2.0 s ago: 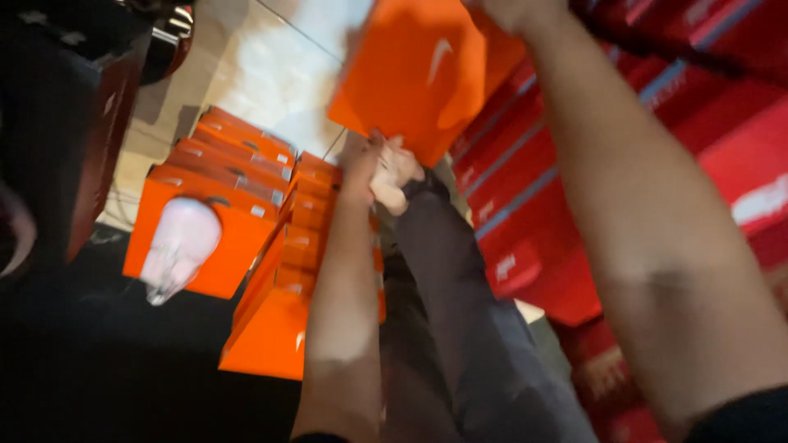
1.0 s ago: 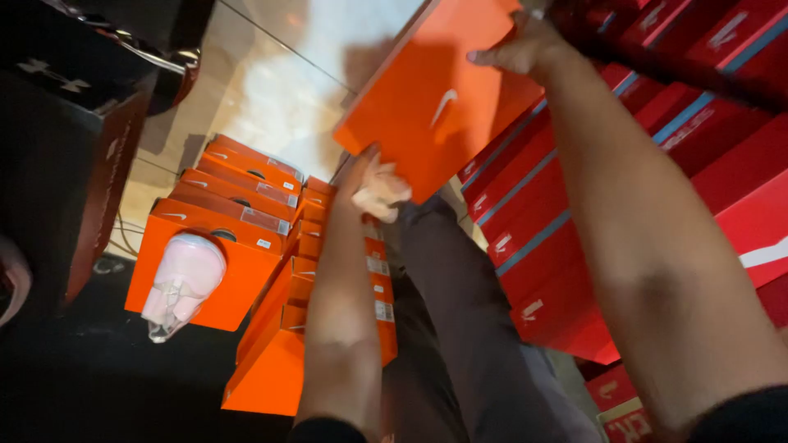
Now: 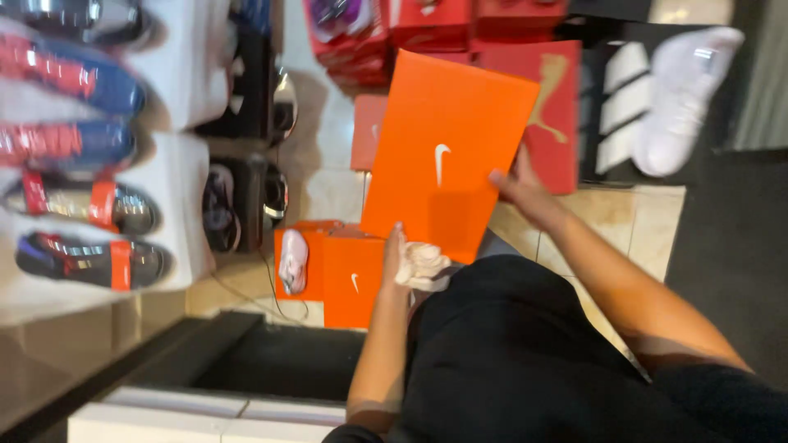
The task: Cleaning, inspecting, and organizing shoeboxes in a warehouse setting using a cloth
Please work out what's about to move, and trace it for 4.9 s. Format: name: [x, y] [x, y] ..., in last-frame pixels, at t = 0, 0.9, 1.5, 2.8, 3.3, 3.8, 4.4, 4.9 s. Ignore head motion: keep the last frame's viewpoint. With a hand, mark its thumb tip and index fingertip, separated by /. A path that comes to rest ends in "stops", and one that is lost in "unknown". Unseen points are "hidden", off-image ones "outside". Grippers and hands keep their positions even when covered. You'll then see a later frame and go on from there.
pale pink cloth: [422, 266] [566, 116] [580, 33] [520, 74] [527, 83] [532, 70] [548, 95] [539, 127]
large orange Nike shoebox: [446, 158] [569, 89] [542, 99] [543, 99] [542, 106] [540, 104] [552, 95] [542, 100]
left hand: [402, 221]/[416, 230] [534, 92]/[534, 97] [520, 95]/[492, 70] [492, 102]/[490, 81] [484, 104]/[482, 85] [486, 103]/[485, 84] [499, 90]/[494, 71] [491, 95]/[484, 76]
right hand: [489, 164]/[510, 125] [556, 146]/[563, 113] [562, 54]/[575, 13] [500, 101]/[491, 76] [500, 112]/[497, 72] [508, 94]/[500, 69] [529, 122]/[514, 93] [531, 157]/[516, 137]

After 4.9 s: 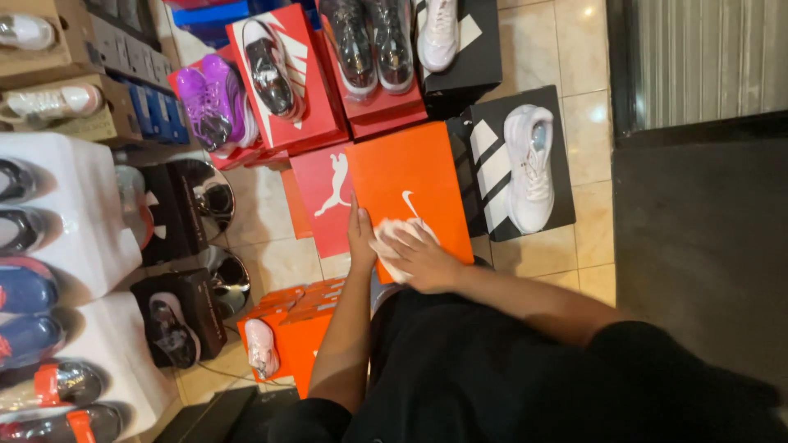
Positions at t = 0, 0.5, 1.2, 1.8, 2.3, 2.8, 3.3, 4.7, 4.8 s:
pale pink cloth: [401, 244] [422, 186] [463, 199] [466, 254] [450, 145] [451, 216] [393, 179] [382, 273] [374, 271]
left hand: [363, 211]/[353, 192] [365, 208]/[354, 191] [373, 202]/[358, 177] [369, 206]/[355, 183] [365, 207]/[353, 187] [370, 205]/[358, 181] [400, 211]/[399, 190] [390, 272]/[367, 261] [386, 271]/[365, 259]
right hand: [401, 274]/[384, 257] [414, 216]/[408, 206] [435, 220]/[436, 193] [447, 216]/[472, 227] [439, 147]/[448, 127] [417, 223]/[431, 195] [454, 198]/[465, 193] [456, 206]/[466, 193] [460, 206]/[466, 189]

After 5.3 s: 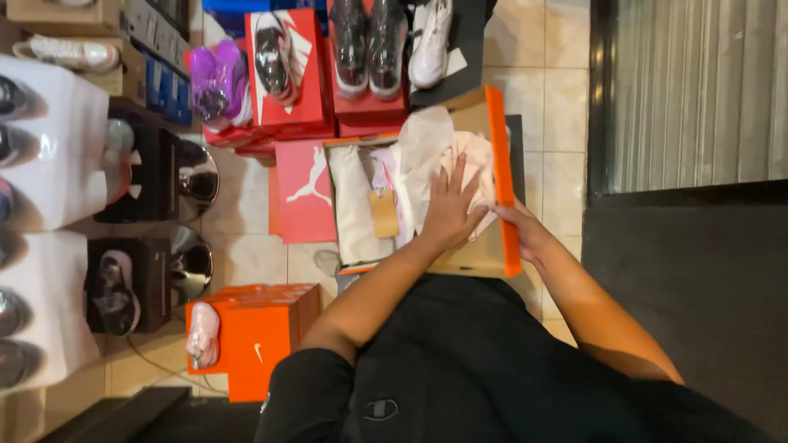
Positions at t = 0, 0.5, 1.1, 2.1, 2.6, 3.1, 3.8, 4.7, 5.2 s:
pale pink cloth: [470, 176] [402, 190] [486, 200] [492, 216] [487, 210] [454, 166] [317, 307] [346, 304] [267, 395]
large orange Nike shoebox: [412, 197] [414, 201] [410, 195] [410, 195] [408, 192] [407, 197] [389, 199] [382, 200] [310, 286]
white tissue paper sheet: [422, 160] [387, 186] [429, 144] [429, 144] [429, 144] [431, 150] hidden hidden hidden
left hand: [485, 203]/[479, 166] [400, 203]/[398, 185] [494, 207]/[493, 174] [495, 224]/[496, 189] [497, 234]/[505, 197] [455, 155]/[438, 136] [309, 284]/[316, 281] [318, 269]/[333, 261] [235, 369]/[253, 367]
right hand: [494, 209]/[493, 182] [511, 218]/[502, 185] [507, 203]/[504, 173] [512, 200]/[509, 170] [512, 200]/[507, 170] [481, 207]/[490, 168] [370, 161]/[380, 123] [383, 181]/[387, 153] [265, 289]/[262, 267]

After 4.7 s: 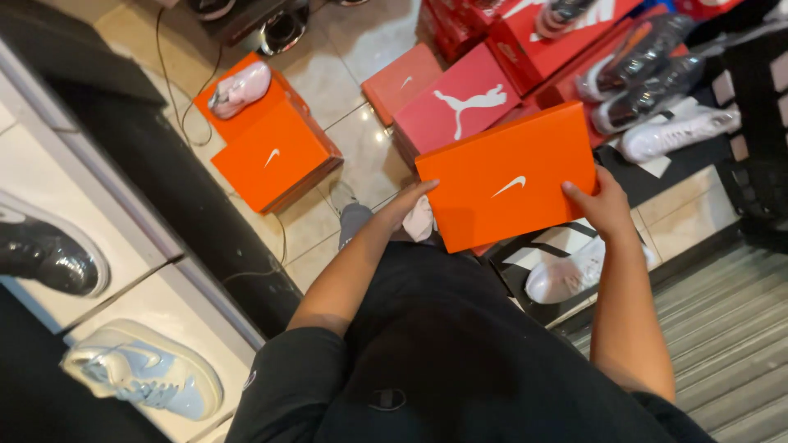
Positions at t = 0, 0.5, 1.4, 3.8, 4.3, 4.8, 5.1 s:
pale pink cloth: [419, 219] [272, 198] [229, 215] [373, 80] [400, 113] [382, 96] [345, 78]
large orange Nike shoebox: [507, 180] [342, 137] [266, 159] [264, 128] stops
small orange Nike shoebox: [404, 84] [404, 84] [404, 84] [404, 84] [413, 89] [406, 69] [390, 21]
left hand: [443, 176]/[442, 178] [277, 152]/[277, 164] [214, 182]/[218, 188] [371, 71]/[364, 69] [389, 102]/[391, 103] [371, 77]/[378, 87] [343, 48]/[342, 68]
right hand: [559, 181]/[581, 166] [383, 134]/[397, 115] [287, 134]/[307, 114] [403, 77]/[412, 78] [424, 78]/[445, 76] unknown

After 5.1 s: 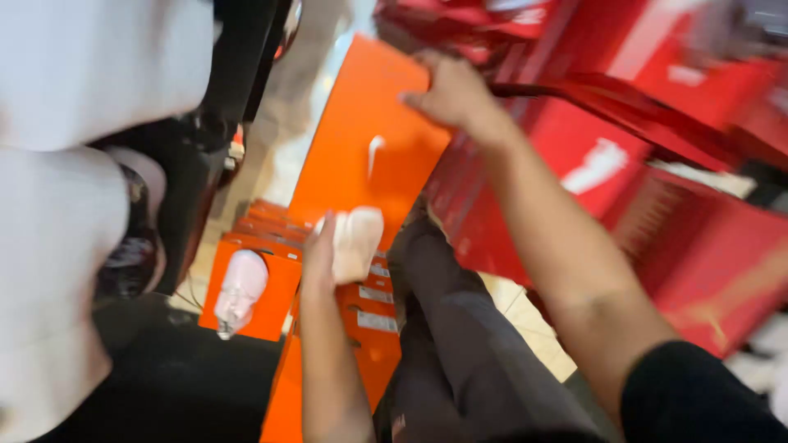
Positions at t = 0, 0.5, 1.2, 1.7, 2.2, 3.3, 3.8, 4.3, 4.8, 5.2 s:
pale pink cloth: [355, 244] outside outside outside outside outside outside [633, 382] outside outside
small orange Nike shoebox: [372, 148] [640, 373] outside [714, 353] [700, 345] [720, 348] [718, 344] [727, 342] [718, 328] [732, 327]
left hand: [331, 215]/[339, 223] outside/[523, 436] outside [706, 403]/[713, 347] [693, 387]/[687, 331] outside outside/[782, 374] [642, 395]/[620, 358] outside/[646, 433] outside/[618, 424]
right hand: [408, 101]/[418, 59] outside outside outside outside outside [740, 441]/outside [747, 441]/outside [725, 430]/outside [740, 433]/outside

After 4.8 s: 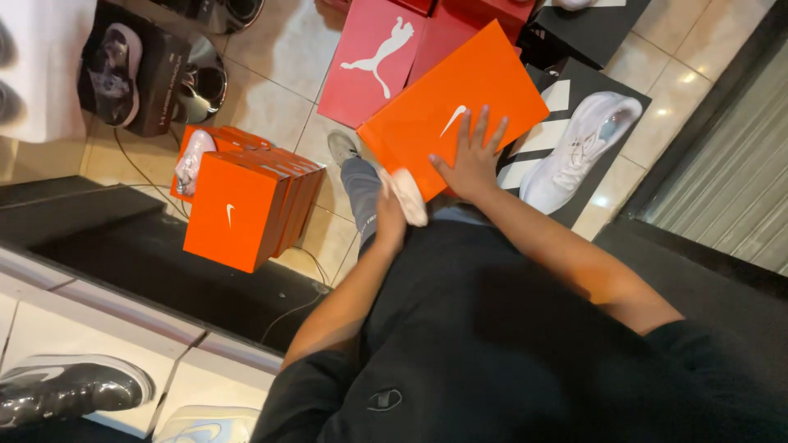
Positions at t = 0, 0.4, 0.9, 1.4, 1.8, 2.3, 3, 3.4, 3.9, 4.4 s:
pale pink cloth: [406, 197] [408, 213] [469, 125] [488, 100] [529, 102] [538, 64] [459, 117] [492, 104] [555, 100] [445, 185]
small orange Nike shoebox: [453, 116] [459, 110] [469, 108] [464, 117] [461, 111] [462, 114] [463, 114] [460, 109] stops
left hand: [389, 179]/[393, 172] [405, 196]/[402, 197] [419, 86]/[418, 70] [418, 79]/[428, 69] [423, 85]/[430, 68] [425, 84]/[427, 67] [424, 77]/[429, 62] stops
right hand: [430, 156]/[467, 112] [434, 153]/[469, 108] [407, 144]/[422, 110] [448, 82]/[460, 69] [487, 89]/[514, 63] [523, 56]/[535, 65] [429, 105]/[436, 85] [498, 106]/[488, 95] [535, 98]/[554, 96] [459, 170]/[467, 175]

